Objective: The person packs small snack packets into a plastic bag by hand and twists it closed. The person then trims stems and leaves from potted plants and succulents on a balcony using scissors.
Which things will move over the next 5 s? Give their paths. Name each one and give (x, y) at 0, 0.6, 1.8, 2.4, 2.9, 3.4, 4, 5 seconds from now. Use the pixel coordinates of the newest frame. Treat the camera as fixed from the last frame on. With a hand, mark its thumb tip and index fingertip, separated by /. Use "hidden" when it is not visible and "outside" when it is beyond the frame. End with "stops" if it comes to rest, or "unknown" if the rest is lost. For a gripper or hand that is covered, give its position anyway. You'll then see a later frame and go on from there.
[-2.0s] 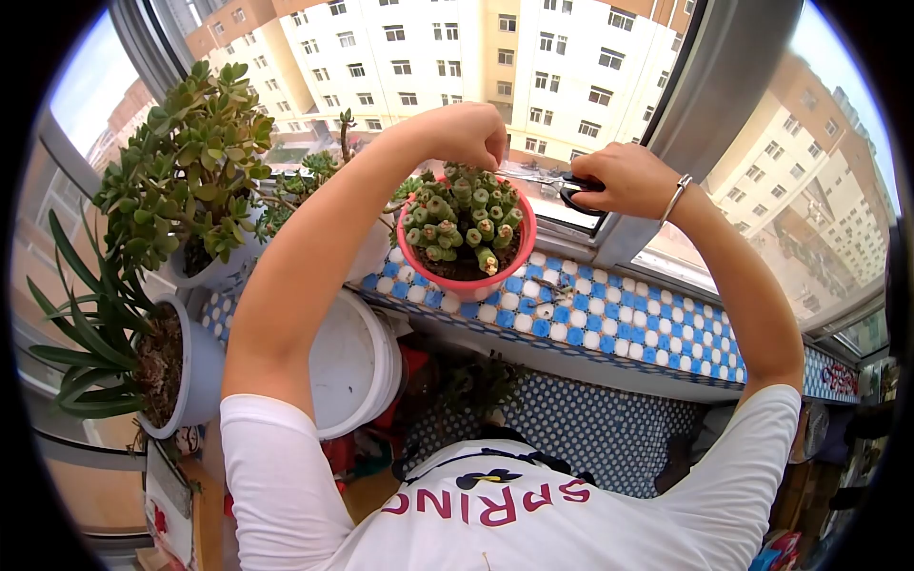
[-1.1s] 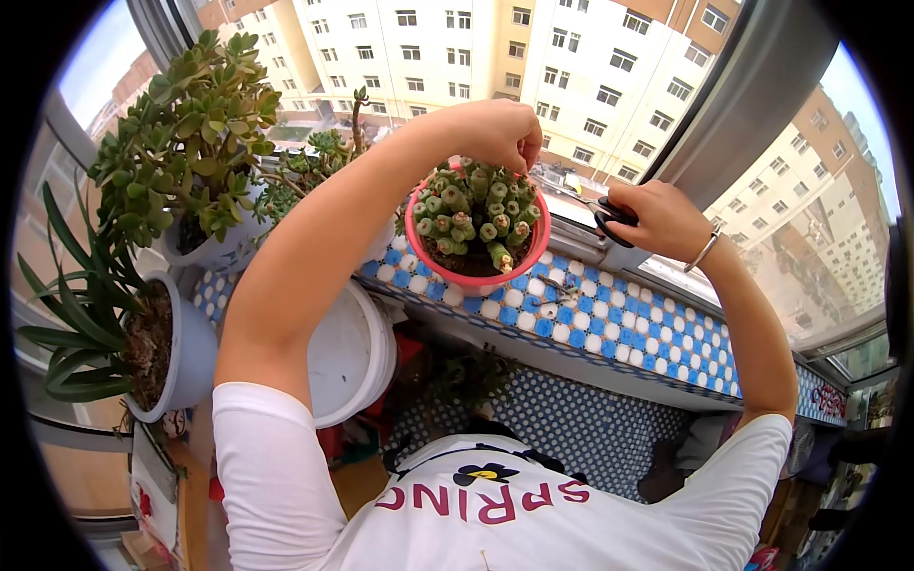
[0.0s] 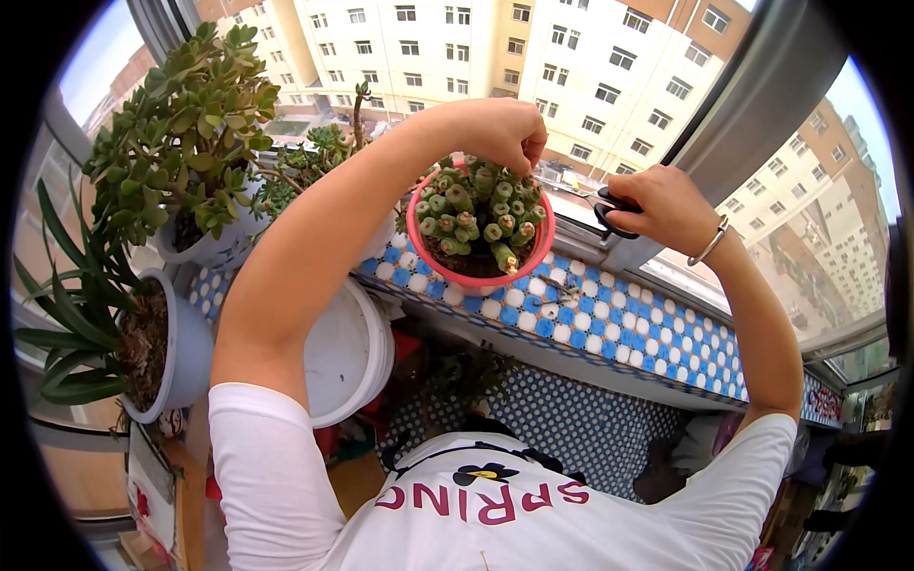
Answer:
black-handled scissors: (597, 203) (614, 229) (602, 218) (682, 272) (646, 292) (523, 181) (469, 176) (477, 131)
left hand: (522, 171)/(519, 165) (530, 179)/(535, 170) (533, 180)/(536, 178) (636, 286)/(645, 281) (567, 349)/(577, 339) (397, 202)/(405, 188) (414, 190)/(415, 195) (405, 180)/(395, 179)
right hand: (614, 215)/(630, 208) (635, 240)/(643, 226) (619, 230)/(630, 217) (685, 280)/(696, 275) (647, 315)/(655, 300) (548, 201)/(564, 179) (490, 176)/(518, 155) (500, 139)/(527, 127)

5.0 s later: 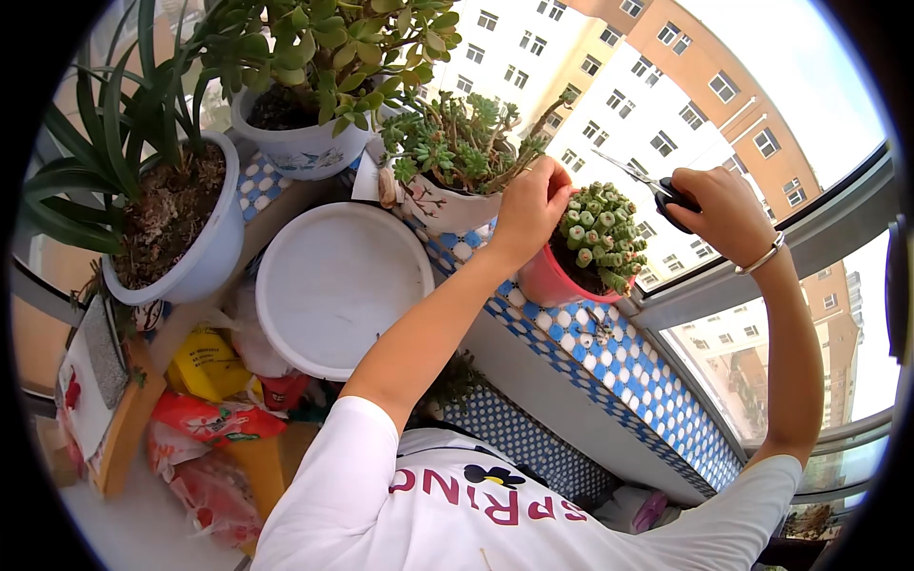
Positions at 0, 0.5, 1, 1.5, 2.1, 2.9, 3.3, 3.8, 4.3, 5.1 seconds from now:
black-handled scissors: (656, 188) (676, 165) (577, 173) (464, 76) (447, 135) (476, 124) (478, 88) (495, 78) (510, 90) (506, 103)
left hand: (570, 188)/(563, 183) (486, 155)/(472, 101) (338, 193)/(337, 158) outside outside (350, 106)/(369, 73) (405, 122)/(408, 107) (441, 85)/(448, 67) (469, 102)/(470, 100) (470, 77)/(470, 75)
right hand: (672, 203)/(687, 205) (694, 195)/(699, 186) (605, 196)/(612, 171) (501, 104)/(511, 86) (477, 158)/(492, 140) (502, 139)/(512, 126) (505, 93)/(520, 89) (527, 83)/(541, 77) (520, 101)/(550, 94) (504, 110)/(543, 103)

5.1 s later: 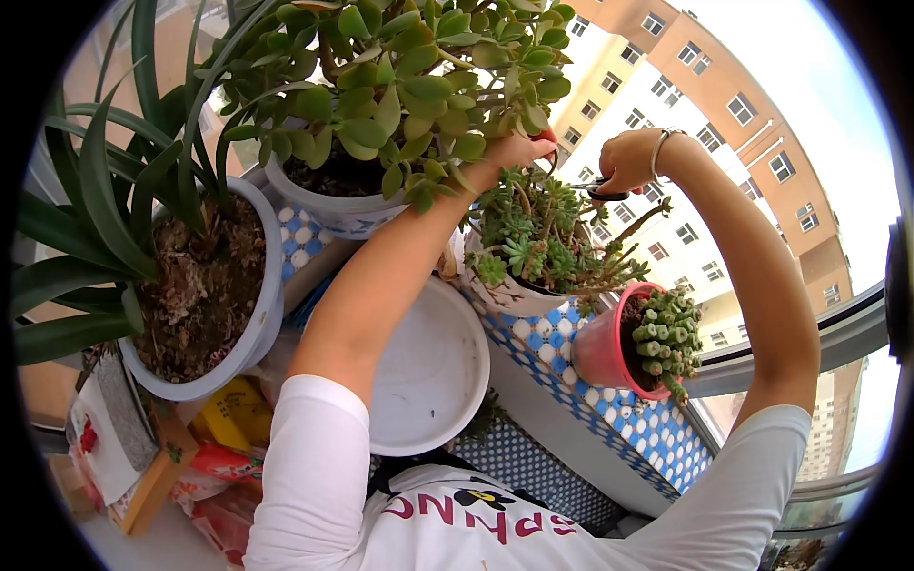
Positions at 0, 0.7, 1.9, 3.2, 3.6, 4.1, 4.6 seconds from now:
black-handled scissors: (594, 188) (598, 210) (798, 265) (531, 384) (524, 342) (517, 343) (509, 353)
curved brown succulent stem: (551, 163) (554, 169) (749, 350) hidden hidden hidden hidden
left hand: (553, 145)/(552, 142) (567, 150)/(562, 144) (770, 333)/(776, 322) (481, 318)/(495, 293) (475, 285)/(495, 267) (504, 293)/(504, 273) (413, 411)/(427, 386)
right hand: (593, 199)/(632, 193) (606, 208)/(630, 206) (792, 284)/(793, 277) (529, 398)/(517, 410) (523, 352)/(510, 365) (524, 351)/(505, 369) (515, 360)/(498, 369)

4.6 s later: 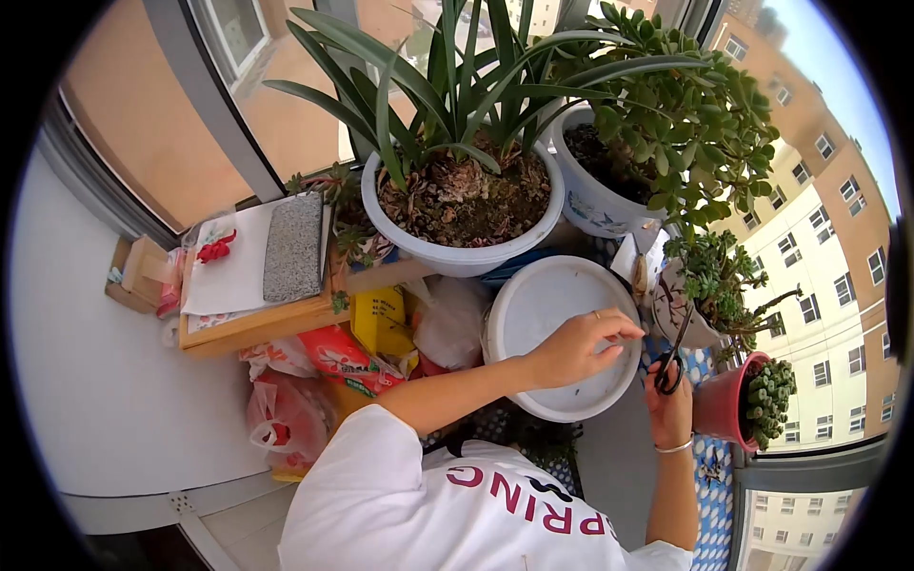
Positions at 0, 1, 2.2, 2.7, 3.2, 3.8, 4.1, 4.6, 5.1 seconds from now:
black-handled scissors: (673, 355) (577, 331) (600, 136) (641, 253) (632, 273) (642, 289) (651, 296) (774, 179) (758, 123)
left hand: (616, 352)/(638, 336) (414, 51)/(462, 53) (530, 318)/(566, 289) (597, 178)/(593, 185) (613, 185)/(611, 192) (620, 198)/(621, 206) (630, 187)/(635, 194) (693, 76)/(694, 72) (683, 58)/(684, 56)
right hand: (675, 361)/(659, 366) (573, 354)/(564, 349) (597, 136)/(587, 145) (627, 259)/(627, 250) (614, 277)/(617, 265) (622, 296)/(622, 289) (643, 311)/(634, 305) (778, 212)/(794, 208) (773, 143)/(788, 128)

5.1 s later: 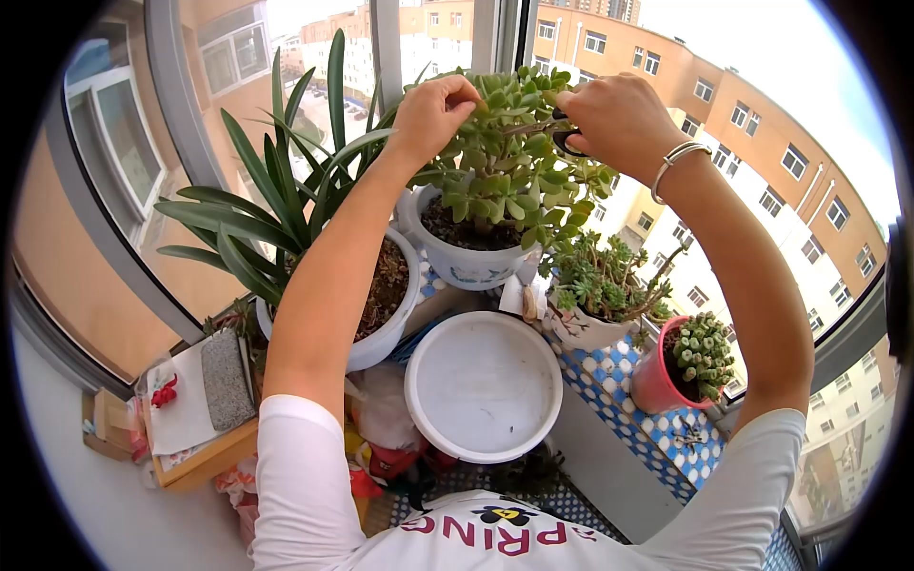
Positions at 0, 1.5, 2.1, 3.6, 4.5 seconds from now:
black-handled scissors: (554, 127) (548, 127) (510, 117) (646, 210) (598, 194)
left hand: (471, 105)/(473, 101) (457, 128)/(466, 123) (455, 122)/(459, 118) (573, 202)/(571, 186) (554, 196)/(540, 194)
right hand: (576, 137)/(586, 113) (575, 116)/(578, 108) (555, 107)/(559, 112) (669, 221)/(675, 203) (611, 202)/(622, 189)

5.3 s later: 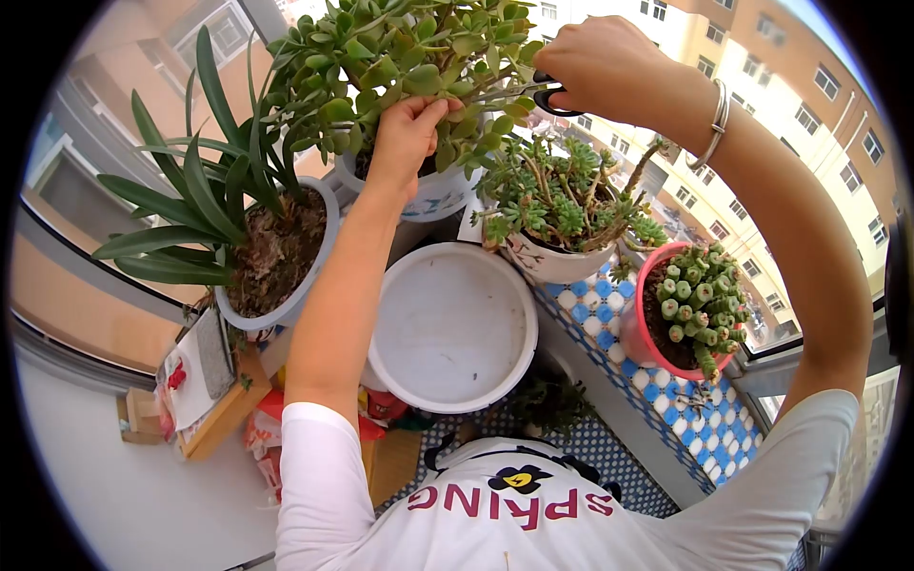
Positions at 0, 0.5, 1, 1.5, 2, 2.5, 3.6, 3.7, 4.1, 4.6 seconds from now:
black-handled scissors: (531, 90) (515, 112) (502, 113) (572, 106) (529, 93) (603, 93) (659, 187) (701, 198) (801, 455) (751, 453)
small green jade leaf: hidden hidden hidden hidden hidden hidden (383, 169) (383, 194) (661, 433) hidden
left hand: (444, 105)/(457, 106) (448, 104)/(460, 106) (451, 108)/(460, 109) (433, 112)/(442, 106) (428, 120)/(437, 116) (381, 172)/(394, 170) (365, 162)/(384, 153) (358, 201)/(382, 192) (652, 427)/(668, 424) (709, 414)/(734, 394)
right hand: (559, 93)/(570, 74) (522, 123)/(560, 119) (506, 113)/(542, 122) (594, 110)/(616, 102) (543, 101)/(572, 91) (618, 104)/(639, 114) (686, 215)/(682, 196) (713, 230)/(703, 207) (767, 465)/(780, 447) (739, 457)/(737, 458)

